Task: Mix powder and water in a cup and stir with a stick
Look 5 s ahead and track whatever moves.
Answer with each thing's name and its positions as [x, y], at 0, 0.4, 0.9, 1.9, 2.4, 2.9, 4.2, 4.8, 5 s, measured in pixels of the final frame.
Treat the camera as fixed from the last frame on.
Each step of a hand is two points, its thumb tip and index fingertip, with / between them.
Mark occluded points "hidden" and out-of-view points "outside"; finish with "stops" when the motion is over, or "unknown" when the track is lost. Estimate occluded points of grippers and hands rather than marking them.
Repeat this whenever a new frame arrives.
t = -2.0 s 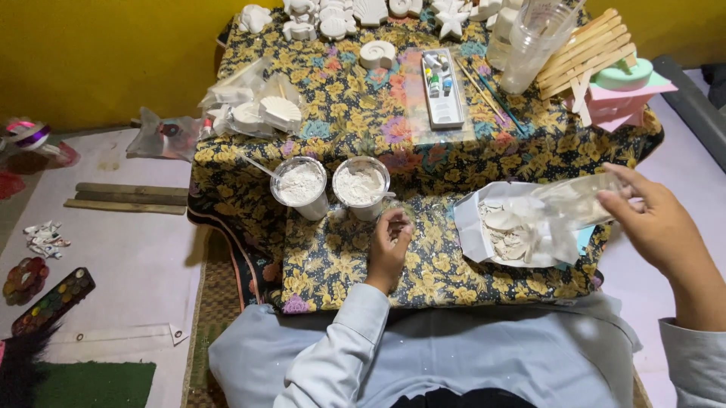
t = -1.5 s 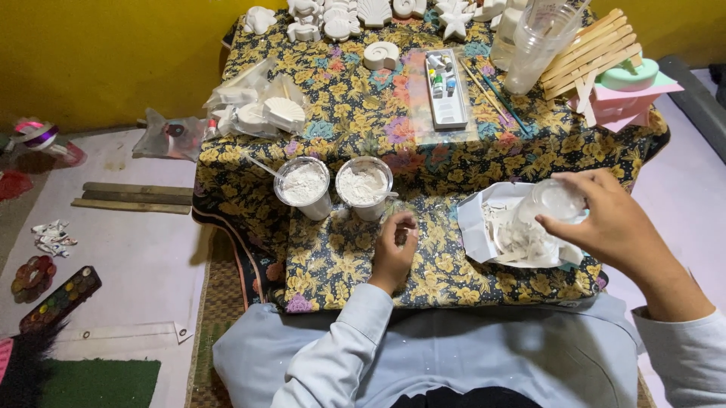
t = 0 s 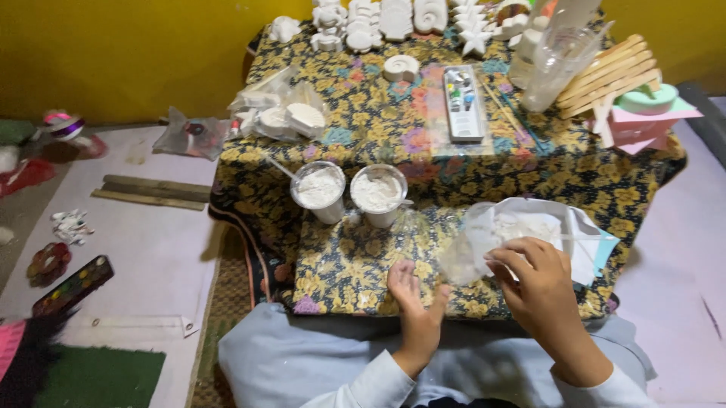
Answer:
clear plastic mixing cup: [465, 258] [410, 248] [400, 241] [402, 239] [399, 237] [402, 237] [405, 232] stops
clear plastic spoon: [402, 203] [402, 203] [386, 179] [393, 184] [400, 180] [402, 177] [384, 188] [389, 186] [392, 184]
left hand: [443, 287]/[401, 264] [433, 270]/[390, 231] [414, 256]/[388, 229] [419, 260]/[385, 230] [416, 255]/[382, 223] [422, 262]/[385, 221] [423, 252]/[390, 219] [418, 247]/[389, 223] [420, 252]/[390, 226]
right hand: [496, 266]/[492, 261] [440, 248]/[436, 220] [382, 174]/[392, 181] [397, 167]/[398, 180] [422, 159]/[409, 170] [439, 154]/[425, 159] [386, 181]/[386, 181] [386, 163]/[395, 182] [396, 161]/[395, 181]

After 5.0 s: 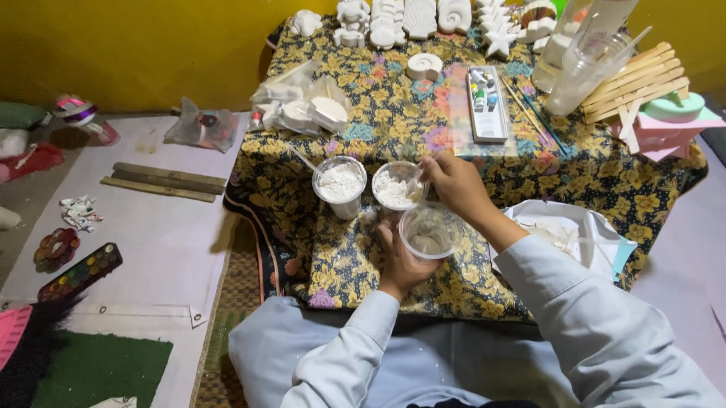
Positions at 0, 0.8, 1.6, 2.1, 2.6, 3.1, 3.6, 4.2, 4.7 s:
clear plastic spoon: [414, 181] [420, 174] [438, 233] [413, 181] [408, 181] [405, 183] [417, 180] stops
right hand: [425, 157]/[422, 177] [457, 155]/[441, 160] [453, 228]/[442, 226] [421, 171]/[421, 176] [416, 180]/[413, 186] [411, 179]/[415, 191] [433, 163]/[421, 176] [449, 156]/[432, 164] [446, 154]/[431, 165]

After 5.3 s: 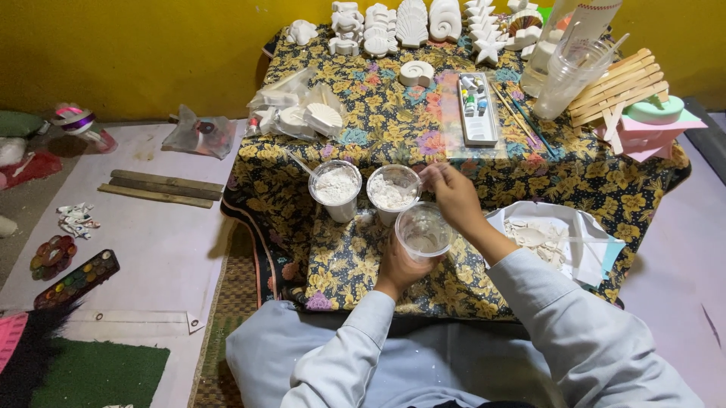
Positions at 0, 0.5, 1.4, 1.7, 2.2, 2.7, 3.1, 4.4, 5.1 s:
clear plastic mixing cup: [423, 232] [425, 233] [430, 226] [432, 234] [438, 232] [453, 244] [451, 252] stops
clear plastic spoon: [413, 185] [423, 177] [452, 198] [402, 184] hidden hidden hidden hidden hidden
clear plastic water bottle: [569, 34] [569, 34] [569, 34] [569, 34] [569, 34] [569, 34] [581, 35] outside [608, 270]
left hand: [445, 256]/[414, 215] [443, 257]/[410, 216] [445, 259]/[415, 227] [454, 258]/[415, 221] [450, 263]/[421, 230] [473, 274]/[452, 234] [462, 283]/[433, 233] [470, 285]/[436, 225] [461, 309]/[407, 251]
right hand: [430, 169]/[419, 177] [471, 156]/[454, 163] [489, 194]/[475, 192] [407, 188]/[407, 191] [448, 172]/[450, 146] outside outside outside [628, 271]/[664, 218]

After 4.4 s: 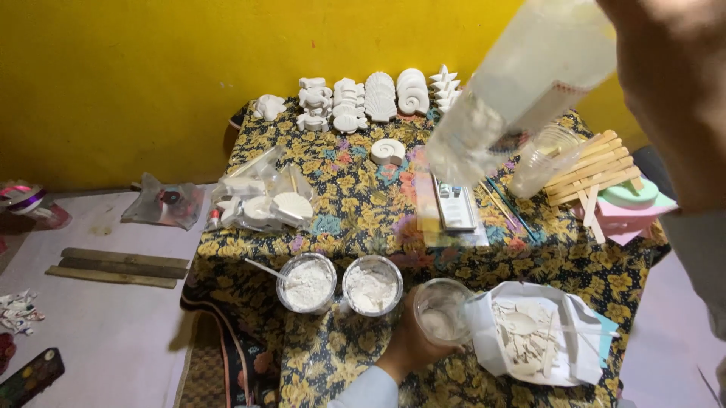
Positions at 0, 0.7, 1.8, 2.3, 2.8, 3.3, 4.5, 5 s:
clear plastic water bottle: [522, 85] [600, 352] outside [564, 354] [557, 349] [559, 342] [553, 308] [557, 201]
left hand: [461, 350]/[421, 283] [454, 378]/[394, 314] outside/[532, 372] [466, 353]/[412, 301] [456, 340]/[426, 300] [454, 336]/[419, 297] [456, 339]/[419, 294] [446, 347]/[414, 302]
right hand: outside/[671, 23] [620, 353]/[646, 296] outside/[591, 357] [555, 389]/[559, 305] [543, 371]/[532, 291] [549, 367]/[535, 289] [543, 335]/[575, 243] unknown

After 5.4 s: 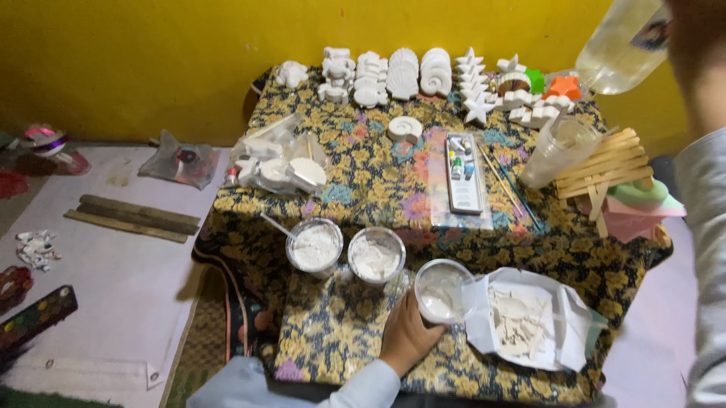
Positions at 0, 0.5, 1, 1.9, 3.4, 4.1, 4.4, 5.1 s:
clear plastic mixing cup: [442, 292] [447, 295] [448, 294] [447, 295] [454, 301] [459, 301] [461, 304] [463, 305]
clear plastic water bottle: [584, 127] [597, 58] [572, 80] [574, 91] stops
wooden stirring stick: [538, 340] [538, 340] [538, 340] [538, 340] [468, 291] [452, 302] stops
left hand: [450, 323]/[421, 283] [452, 319]/[425, 285] [453, 319]/[426, 284] [452, 321]/[428, 285] [467, 339]/[435, 289] [484, 342]/[448, 281] [484, 340]/[453, 287] [474, 344]/[452, 289]

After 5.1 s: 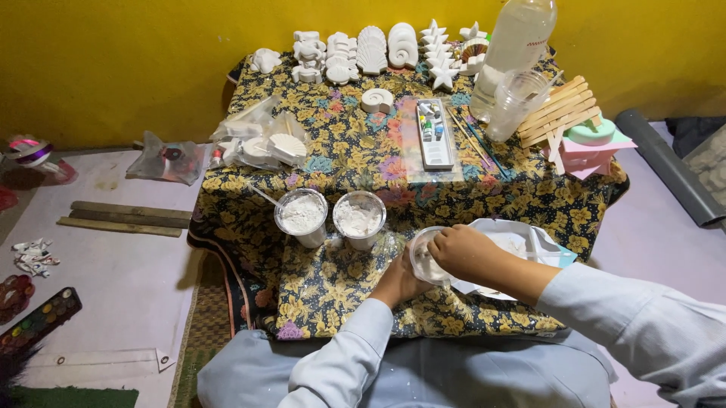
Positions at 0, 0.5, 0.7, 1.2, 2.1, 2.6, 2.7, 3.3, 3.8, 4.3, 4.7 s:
wooden stirring stick: [429, 256] [428, 253] [428, 252] [431, 256] [435, 264] stops
right hand: [446, 251]/[441, 249] [434, 253]/[431, 253] [446, 248]/[443, 247] [435, 250]/[434, 251] [454, 259]/[452, 260] [447, 259]/[445, 259] [438, 251]/[436, 250] [452, 255]/[448, 255] [444, 254]/[444, 254] [442, 257]/[441, 259] [455, 254]/[453, 254]

